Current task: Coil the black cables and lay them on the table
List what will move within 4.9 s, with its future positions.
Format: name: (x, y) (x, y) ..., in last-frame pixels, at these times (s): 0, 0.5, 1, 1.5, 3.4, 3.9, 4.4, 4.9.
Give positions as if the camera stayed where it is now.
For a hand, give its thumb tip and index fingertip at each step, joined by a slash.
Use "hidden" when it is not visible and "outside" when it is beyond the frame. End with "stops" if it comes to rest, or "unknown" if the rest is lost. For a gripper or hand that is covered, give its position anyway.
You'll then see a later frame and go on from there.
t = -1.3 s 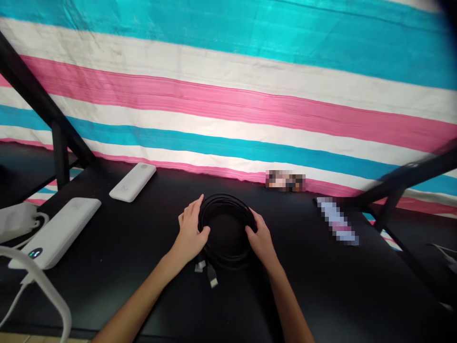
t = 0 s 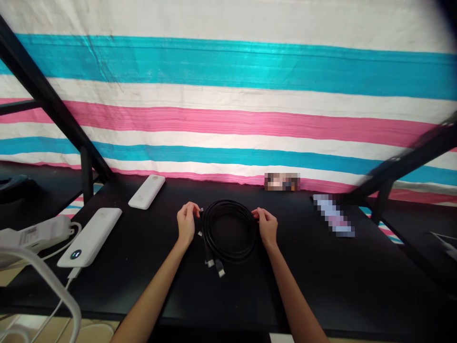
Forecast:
left hand: (197, 200)/(200, 204) (199, 203)/(199, 201) (194, 201)/(192, 198) (197, 204)/(195, 200) (196, 207)/(193, 203) (196, 207)/(194, 203) (197, 205)/(197, 202) (192, 202)/(192, 198)

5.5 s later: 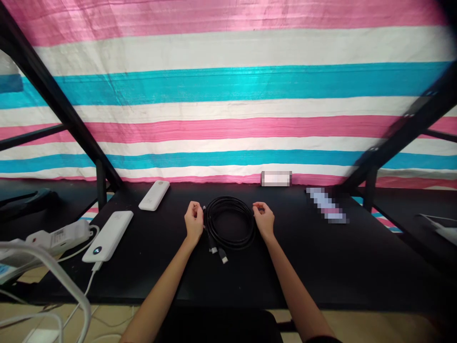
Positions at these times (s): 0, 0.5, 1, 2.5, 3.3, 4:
left hand: (204, 205)/(202, 202) (246, 250)/(243, 240) (240, 247)/(235, 238) (209, 226)/(215, 229) (233, 247)/(235, 247) (218, 242)/(224, 241)

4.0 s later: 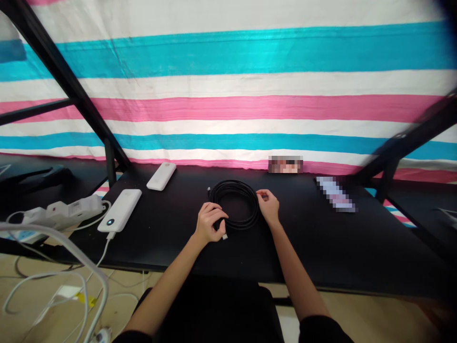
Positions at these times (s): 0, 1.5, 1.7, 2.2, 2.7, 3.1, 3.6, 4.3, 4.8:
thick black coiled cable: (235, 205) (235, 205) (235, 205) (235, 205) (234, 204) (217, 200) (193, 188) (188, 188) (188, 188)
smaller black coiled cable: (233, 204) (233, 204) (233, 204) (233, 204) (232, 204) (216, 200) (192, 188) (187, 187) (187, 187)
left hand: (223, 221)/(229, 220) (233, 224)/(235, 224) (232, 223)/(235, 224) (232, 223)/(235, 224) (241, 234)/(234, 224) (223, 227)/(216, 222) (201, 206)/(196, 204) (187, 199)/(190, 202) (184, 199)/(189, 203)

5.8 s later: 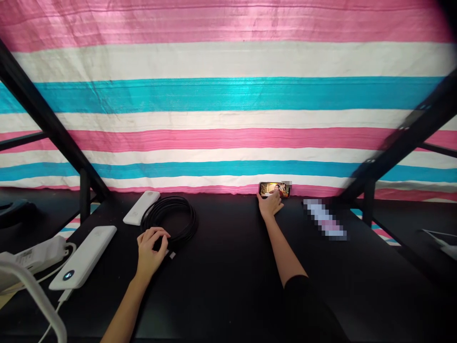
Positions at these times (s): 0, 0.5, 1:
smartphone playing a video: (275, 190) (279, 189) (285, 191)

